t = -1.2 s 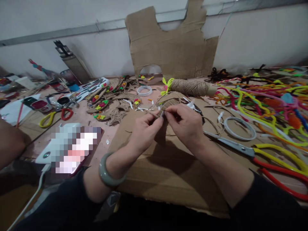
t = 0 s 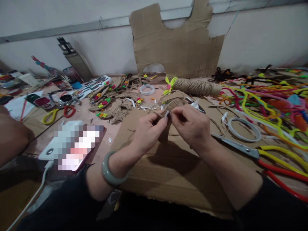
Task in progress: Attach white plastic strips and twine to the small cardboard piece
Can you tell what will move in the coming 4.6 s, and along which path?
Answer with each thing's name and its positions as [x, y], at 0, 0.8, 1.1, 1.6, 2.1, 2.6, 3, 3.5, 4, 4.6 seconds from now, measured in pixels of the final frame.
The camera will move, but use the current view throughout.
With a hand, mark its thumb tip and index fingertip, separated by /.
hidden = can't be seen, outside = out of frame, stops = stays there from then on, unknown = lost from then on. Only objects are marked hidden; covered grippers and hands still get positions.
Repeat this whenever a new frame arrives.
small cardboard piece with white strips and twine: [168, 116] [169, 116] [169, 116] [169, 116] [169, 116] [171, 115] [170, 113] [168, 111] [176, 112] [178, 114]
left hand: [167, 117]/[168, 130] [167, 119]/[167, 132] [166, 119]/[167, 131] [166, 118]/[167, 131] [166, 117]/[163, 127] [170, 117]/[169, 126] [167, 115]/[166, 119] [164, 110]/[160, 111] [169, 112]/[164, 115] [169, 113]/[166, 118]
right hand: [174, 112]/[171, 118] [175, 114]/[173, 119] [174, 115]/[172, 120] [173, 116]/[171, 120] [171, 114]/[170, 118] [171, 113]/[173, 100] [179, 107]/[177, 104] [166, 110]/[164, 118] [166, 113]/[162, 106] [168, 114]/[165, 111]

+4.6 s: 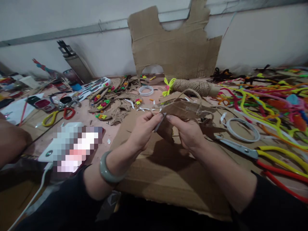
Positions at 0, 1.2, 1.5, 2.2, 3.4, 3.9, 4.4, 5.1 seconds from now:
left hand: [166, 114]/[163, 119] [157, 114]/[158, 116] [158, 113]/[159, 116] [157, 113]/[158, 114] [157, 114]/[159, 114] [158, 114]/[159, 116] stops

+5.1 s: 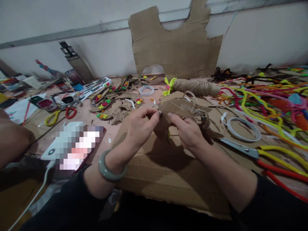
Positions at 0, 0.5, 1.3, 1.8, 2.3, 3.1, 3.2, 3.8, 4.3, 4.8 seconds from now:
small cardboard piece with white strips and twine: [173, 112] [171, 113] [166, 113] [167, 113] [167, 113] [167, 114] [166, 114] [160, 107] [162, 109] [165, 113]
right hand: [167, 112]/[162, 117] [166, 114]/[161, 116] [165, 115]/[162, 113] [166, 113]/[163, 112] [166, 113]/[164, 113] [166, 114]/[164, 114] [166, 115]/[163, 114] [157, 129]/[160, 106] [161, 126]/[158, 113] [169, 113]/[161, 111]

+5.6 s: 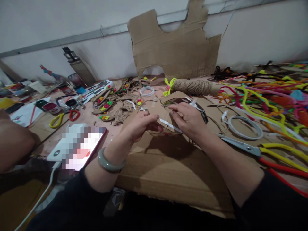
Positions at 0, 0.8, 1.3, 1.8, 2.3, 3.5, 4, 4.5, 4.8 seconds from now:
small cardboard piece with white strips and twine: [162, 114] [161, 106] [160, 107] [160, 107] [160, 106] [160, 106] [164, 106] stops
left hand: [162, 116]/[161, 121] [164, 117]/[167, 120] [164, 118]/[168, 123] [164, 119]/[167, 125] [164, 118]/[167, 124] [165, 118]/[168, 124] [165, 118]/[166, 125] stops
right hand: [173, 111]/[166, 110] [168, 116]/[166, 118] [167, 116]/[167, 118] [168, 115]/[166, 117] [169, 115]/[166, 117] [170, 116]/[167, 117] [169, 116]/[167, 118] [170, 117]/[170, 121] [170, 118]/[169, 121]

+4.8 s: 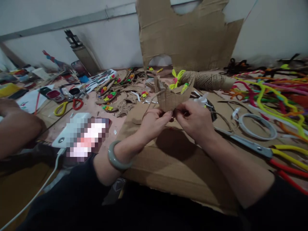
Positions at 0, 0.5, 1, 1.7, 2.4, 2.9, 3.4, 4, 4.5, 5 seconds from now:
small cardboard piece with white strips and twine: [172, 99] [171, 99] [170, 98] [167, 96] [166, 95] [163, 93] [171, 95] [168, 98] [167, 97] [169, 96]
left hand: [171, 112]/[173, 121] [171, 111]/[174, 119] [171, 111]/[175, 115] [172, 107]/[172, 111] [167, 107]/[171, 112] [168, 102]/[169, 106] [172, 104]/[174, 109] [170, 108]/[167, 113] [169, 107]/[164, 113] [165, 104]/[164, 107]
right hand: [177, 112]/[176, 115] [178, 112]/[176, 115] [178, 110]/[174, 112] [174, 110]/[167, 106] [172, 114]/[162, 106] [180, 107]/[172, 102] [178, 101]/[181, 106] [177, 100]/[182, 108] [182, 95]/[182, 108] [187, 94]/[183, 104]

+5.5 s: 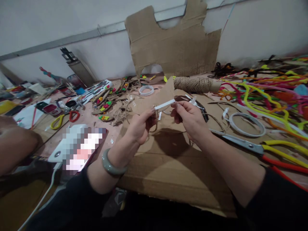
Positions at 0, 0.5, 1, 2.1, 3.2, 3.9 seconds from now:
left hand: [156, 108]/[155, 111] [159, 113]/[158, 120] [159, 110]/[157, 114] [165, 117]/[166, 122] [165, 116]/[165, 117] [164, 116]/[166, 118]
right hand: [171, 101]/[172, 108] [172, 102]/[174, 115] [177, 97]/[179, 111] [165, 114]/[168, 118] [167, 115]/[165, 116] [167, 115]/[165, 115]

